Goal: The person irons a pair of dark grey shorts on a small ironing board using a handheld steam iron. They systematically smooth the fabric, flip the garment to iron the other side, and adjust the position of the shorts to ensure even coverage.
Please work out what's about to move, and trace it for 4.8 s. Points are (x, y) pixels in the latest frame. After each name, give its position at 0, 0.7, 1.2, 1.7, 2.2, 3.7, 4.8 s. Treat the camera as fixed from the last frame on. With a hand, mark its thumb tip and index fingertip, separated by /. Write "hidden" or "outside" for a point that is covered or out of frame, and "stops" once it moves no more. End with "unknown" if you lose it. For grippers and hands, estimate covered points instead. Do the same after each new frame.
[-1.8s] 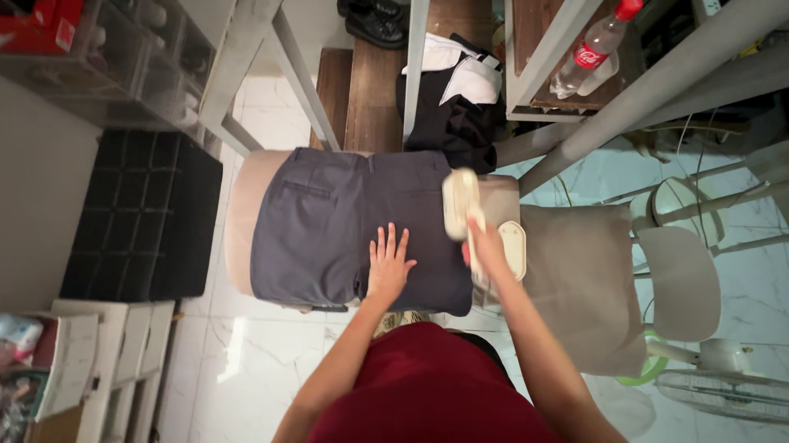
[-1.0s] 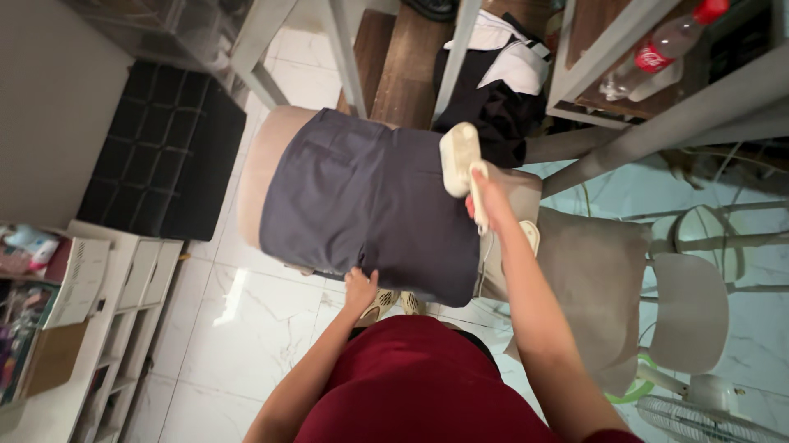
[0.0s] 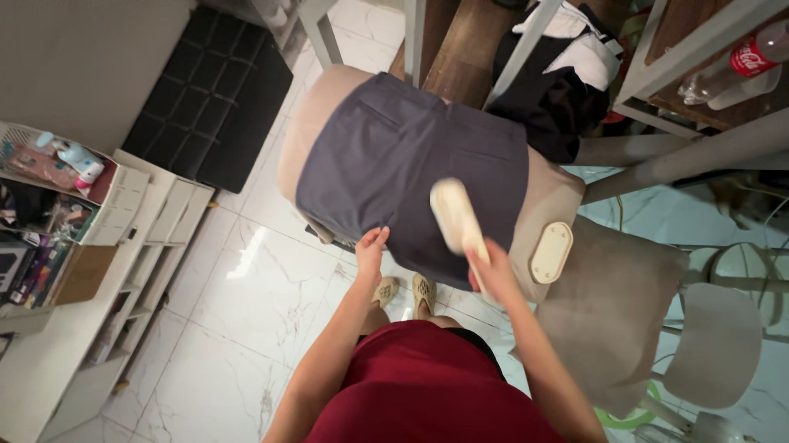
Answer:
cream handheld steam iron: (457, 221) (423, 225) (415, 215) (445, 228) (458, 228) (439, 186) (431, 166)
dark grey shorts: (409, 178) (413, 169) (417, 165) (418, 168) (413, 160) (405, 172) (404, 161)
left hand: (387, 228)/(387, 229) (386, 221)/(387, 221) (388, 216)/(391, 215) (402, 228)/(398, 224) (401, 229)/(397, 223) (379, 230)/(375, 226) (376, 230)/(374, 220)
right hand: (469, 250)/(468, 251) (419, 259)/(421, 261) (406, 248)/(409, 251) (433, 263)/(437, 272) (449, 263)/(450, 268) (440, 207)/(437, 220) (423, 186)/(422, 199)

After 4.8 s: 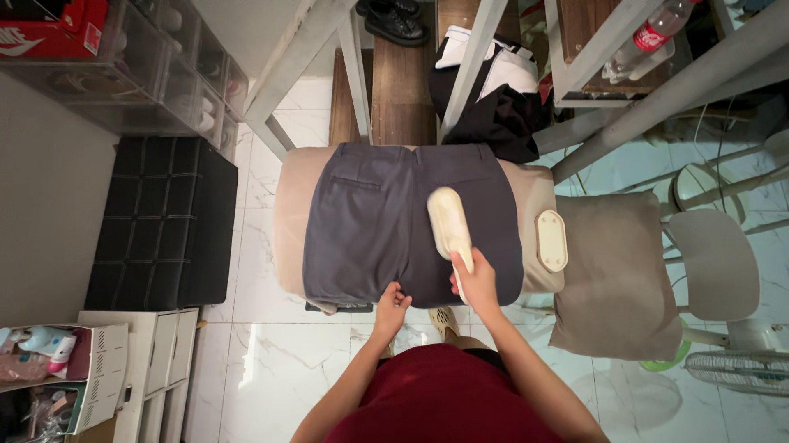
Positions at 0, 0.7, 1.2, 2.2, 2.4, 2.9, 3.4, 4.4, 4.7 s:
cream handheld steam iron: (450, 228) (477, 201) (495, 184) (412, 235) (385, 230) (372, 214) (387, 190) (347, 219) (331, 191)
left hand: (409, 298)/(403, 289) (428, 289)/(421, 289) (471, 266)/(471, 238) (305, 239)/(291, 238) (315, 237)/(307, 239) (316, 233)/(315, 241) (313, 237)/(315, 236) (313, 257)/(308, 256) (313, 261)/(310, 260)
right hand: (452, 250)/(453, 260) (484, 217)/(483, 227) (505, 196)/(500, 212) (422, 263)/(424, 265) (383, 255)/(389, 265) (369, 235)/(374, 244) (380, 203)/(384, 214) (354, 238)/(356, 241) (337, 201)/(339, 210)

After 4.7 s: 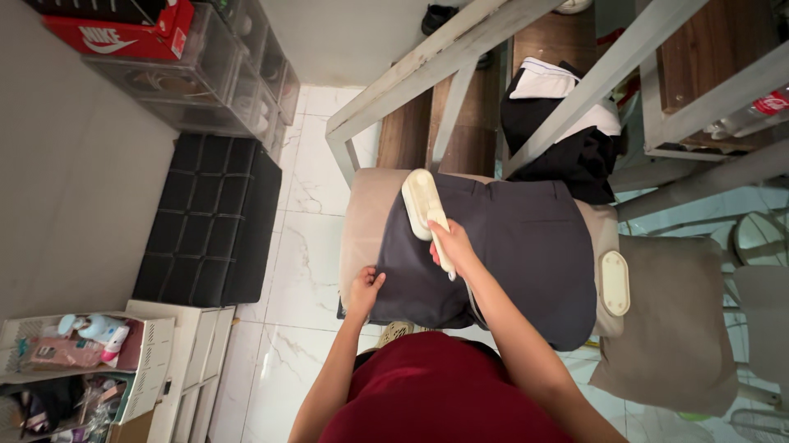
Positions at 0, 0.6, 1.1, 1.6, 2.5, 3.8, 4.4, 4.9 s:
cream handheld steam iron: (425, 209) (417, 218) (464, 234) (469, 263) (431, 285) (406, 315) (467, 285) (477, 284)
dark grey shorts: (487, 256) (490, 253) (493, 252) (492, 258) (492, 256) (502, 255) (499, 258) (505, 261)
left hand: (384, 273)/(379, 271) (385, 270)/(383, 276) (385, 269)/(380, 276) (385, 270)/(381, 277) (380, 296)/(375, 298) (365, 330)/(363, 328) (387, 299)/(378, 298) (388, 279)/(382, 279)
right hand: (432, 221)/(429, 228) (421, 236)/(422, 242) (464, 253)/(464, 264) (475, 285)/(475, 292) (442, 316)/(444, 319) (420, 356)/(426, 340) (458, 329)/(461, 332) (464, 326)/(465, 321)

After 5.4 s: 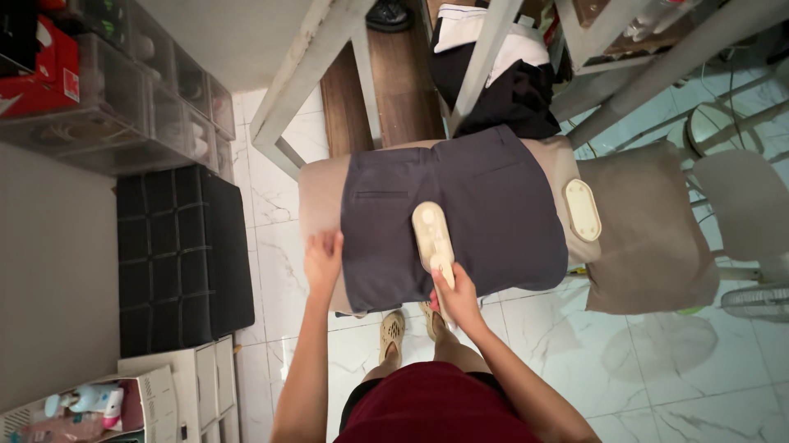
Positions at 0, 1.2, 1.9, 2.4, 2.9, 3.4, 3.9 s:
cream handheld steam iron: (434, 241) (383, 202) (348, 206) (351, 242) (438, 241) (453, 201) (458, 181)
left hand: (340, 236)/(332, 239) (330, 285)/(327, 282) (343, 289)/(336, 287) (346, 290)/(334, 280) (383, 282)/(373, 263) (401, 260)/(383, 242) (341, 204)/(332, 208)
right hand: (435, 270)/(437, 275) (392, 218)/(395, 228) (355, 215)/(360, 226) (361, 260)/(366, 263) (445, 263)/(448, 271) (464, 222)/(465, 227) (467, 194)/(469, 208)

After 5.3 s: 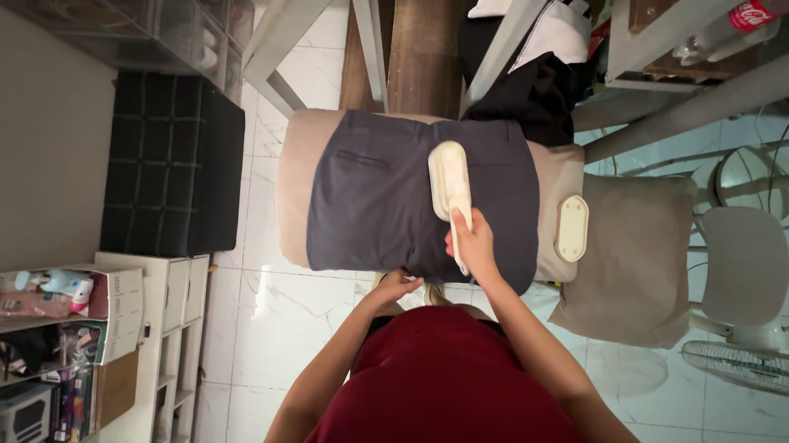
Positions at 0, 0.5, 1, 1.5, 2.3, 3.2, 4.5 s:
cream handheld steam iron: (451, 186) (476, 221) (496, 214) (521, 165) (514, 259) (481, 236) (457, 286)
right hand: (456, 210)/(455, 225) (484, 251)/(483, 262) (502, 244)/(498, 253) (531, 173)/(520, 189) (524, 294)/(518, 294) (484, 269)/(484, 271) (462, 324)/(469, 313)

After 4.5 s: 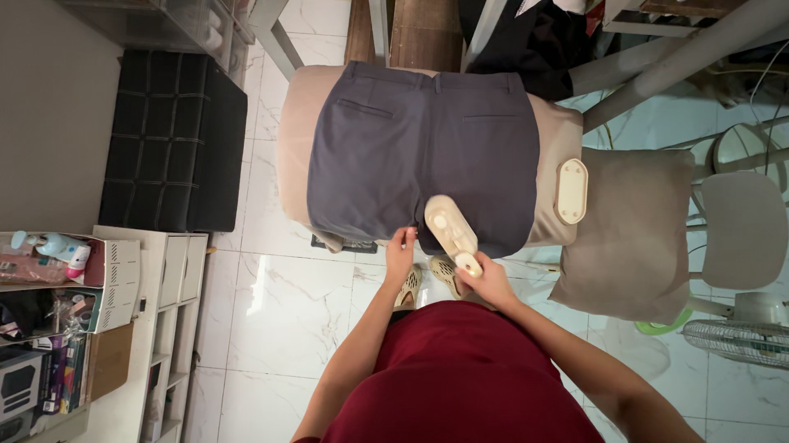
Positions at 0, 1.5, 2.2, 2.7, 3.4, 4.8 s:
cream handheld steam iron: (452, 231) (511, 206) (514, 168) (478, 177) (349, 194) (316, 156)
dark grey shorts: (424, 158) (412, 160) (414, 161) (406, 162) (399, 153) (405, 152)
left hand: (411, 231)/(413, 232) (424, 232)/(421, 228) (412, 229)/(415, 232) (404, 224)/(409, 234) (296, 208)/(282, 208) (283, 204)/(293, 203)
right hand: (457, 268)/(464, 259) (520, 236)/(519, 239) (522, 196)/(519, 202) (497, 209)/(496, 210) (369, 220)/(375, 209) (330, 177)/(340, 174)

